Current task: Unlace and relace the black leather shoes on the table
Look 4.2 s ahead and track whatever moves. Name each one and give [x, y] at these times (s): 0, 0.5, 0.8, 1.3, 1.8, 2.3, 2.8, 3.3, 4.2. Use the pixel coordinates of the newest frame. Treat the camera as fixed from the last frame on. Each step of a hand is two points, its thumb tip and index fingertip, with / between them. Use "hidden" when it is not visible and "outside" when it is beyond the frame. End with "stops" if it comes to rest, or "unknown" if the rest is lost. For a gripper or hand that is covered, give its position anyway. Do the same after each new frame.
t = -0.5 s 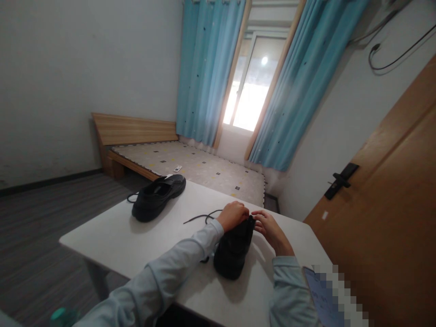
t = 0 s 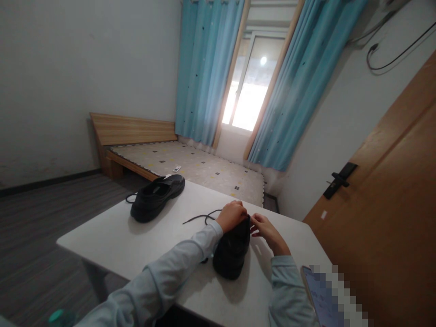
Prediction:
black shoelace: [209, 218] [213, 236] [217, 232] [217, 231] [220, 229] [227, 219] [236, 217] stops
left hand: [246, 216]/[247, 217] [246, 213]/[248, 213] [228, 206]/[231, 207] [205, 219]/[204, 215] [193, 222]/[194, 218] [215, 197]/[213, 197] [227, 202]/[228, 201] [235, 212]/[234, 213] [237, 215]/[236, 218]
right hand: [247, 216]/[250, 223] [250, 217]/[254, 223] [254, 216]/[258, 220] [268, 210]/[271, 214] [286, 208]/[286, 212] [318, 215]/[318, 221] [282, 203]/[282, 205] [243, 210]/[243, 214] [239, 211]/[239, 217]

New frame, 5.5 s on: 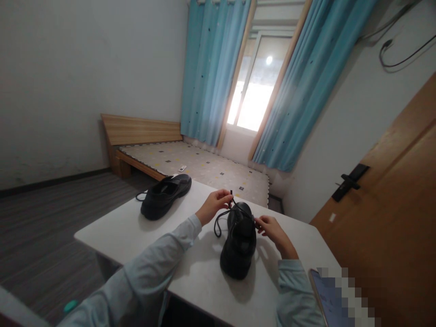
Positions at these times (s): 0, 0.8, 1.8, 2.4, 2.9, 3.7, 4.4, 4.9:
black shoelace: [233, 209] [245, 207] [253, 178] [267, 176] [263, 178] [234, 192] [230, 211] [230, 212]
left hand: [234, 197]/[231, 199] [230, 193]/[228, 196] [262, 131]/[261, 134] [299, 124]/[295, 128] [289, 130]/[288, 133] [245, 160]/[243, 160] [232, 204]/[232, 203] [231, 209]/[231, 209]
right hand: [254, 218]/[257, 226] [275, 202]/[270, 201] [244, 223]/[260, 199] [244, 224]/[256, 202] [245, 223]/[256, 202] [246, 219]/[255, 202] [247, 213]/[246, 213] [244, 218]/[240, 214]

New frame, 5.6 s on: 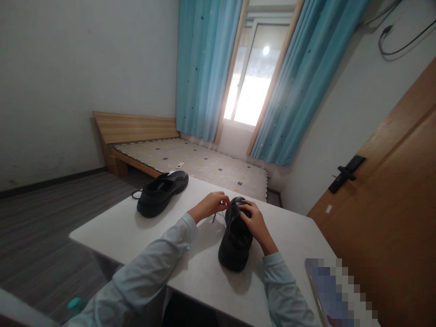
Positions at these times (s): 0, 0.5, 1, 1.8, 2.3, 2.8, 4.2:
black shoelace: [227, 207] [228, 208] [229, 208] [231, 208] [227, 203] [245, 206] [254, 208]
left hand: [228, 207]/[229, 207] [230, 207]/[231, 207] [232, 206]/[233, 206] [228, 207]/[231, 202] [219, 194]/[220, 195] [232, 204]/[232, 203] [235, 205]/[234, 204]
right hand: [239, 212]/[236, 208] [238, 211]/[236, 207] [238, 211]/[236, 208] [240, 209]/[238, 211] [249, 204]/[249, 207] [276, 197]/[276, 200] [308, 199]/[310, 203]

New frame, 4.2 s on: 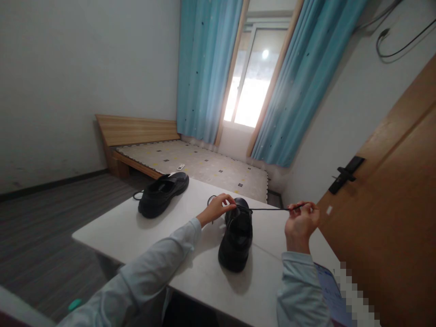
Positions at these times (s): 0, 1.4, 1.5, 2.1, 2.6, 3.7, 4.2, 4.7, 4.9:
black shoelace: [253, 209] [250, 211] [250, 212] [249, 213] [248, 213] [237, 208] [228, 202] stops
left hand: [235, 206]/[234, 205] [244, 221]/[248, 216] [245, 221]/[248, 216] [244, 220]/[247, 211] [245, 218]/[246, 215] [240, 204]/[240, 205] [224, 184]/[223, 185] [222, 180]/[220, 182] [221, 180]/[219, 182]
right hand: [307, 200]/[308, 204] [265, 204]/[268, 205] [254, 210]/[257, 211] [248, 213]/[252, 211] [247, 212]/[251, 212] [244, 222]/[247, 202] [244, 225]/[245, 205] stops

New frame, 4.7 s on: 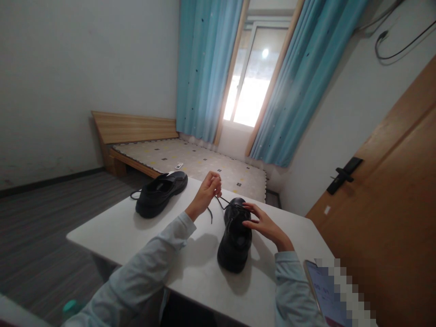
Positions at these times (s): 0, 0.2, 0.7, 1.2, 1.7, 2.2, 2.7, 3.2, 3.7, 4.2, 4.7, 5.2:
black shoelace: [224, 202] [224, 201] [224, 202] [232, 210] [234, 211] [234, 210] [235, 210] [236, 209] [242, 209] [242, 214] [242, 215] [237, 211]
left hand: [221, 179]/[219, 181] [220, 178]/[218, 181] [223, 183]/[221, 185] [232, 209]/[232, 210] [235, 212]/[234, 213] [234, 214]/[234, 213] [238, 222]/[238, 206] [238, 222]/[240, 200] [238, 221]/[240, 204] [238, 221]/[240, 205] [237, 221]/[239, 205] [228, 200]/[229, 198]
right hand: [243, 224]/[242, 205] [243, 224]/[242, 205] [243, 223]/[243, 205] [241, 218]/[241, 215] [238, 217]/[236, 215] [237, 215]/[235, 215] [238, 216]/[237, 217] [242, 213]/[242, 216] [264, 200]/[264, 207] [261, 202]/[260, 210] [259, 210]/[260, 217] [255, 220]/[253, 218]

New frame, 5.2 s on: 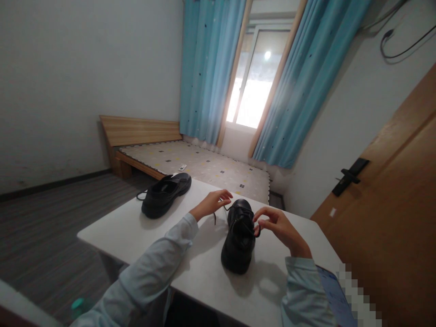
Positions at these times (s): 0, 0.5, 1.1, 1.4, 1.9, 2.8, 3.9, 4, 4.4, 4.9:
black shoelace: [240, 213] [231, 211] [230, 211] [230, 210] [230, 209] [243, 212] [251, 211] stops
left hand: [231, 202]/[232, 200] [213, 215]/[218, 211] [213, 219]/[217, 217] [214, 213]/[216, 214] [227, 195]/[227, 196] [244, 208]/[245, 207] [244, 210]/[246, 209] [244, 210]/[246, 210] [247, 210]/[248, 211] [247, 213]/[247, 213]
right hand: [257, 222]/[256, 220] [262, 211]/[260, 215] [261, 204]/[261, 210] [261, 205]/[261, 209] [260, 204]/[260, 205] [245, 207]/[243, 207] [257, 212]/[256, 214] [257, 212]/[256, 215] [256, 214]/[258, 219] [254, 214]/[257, 222]

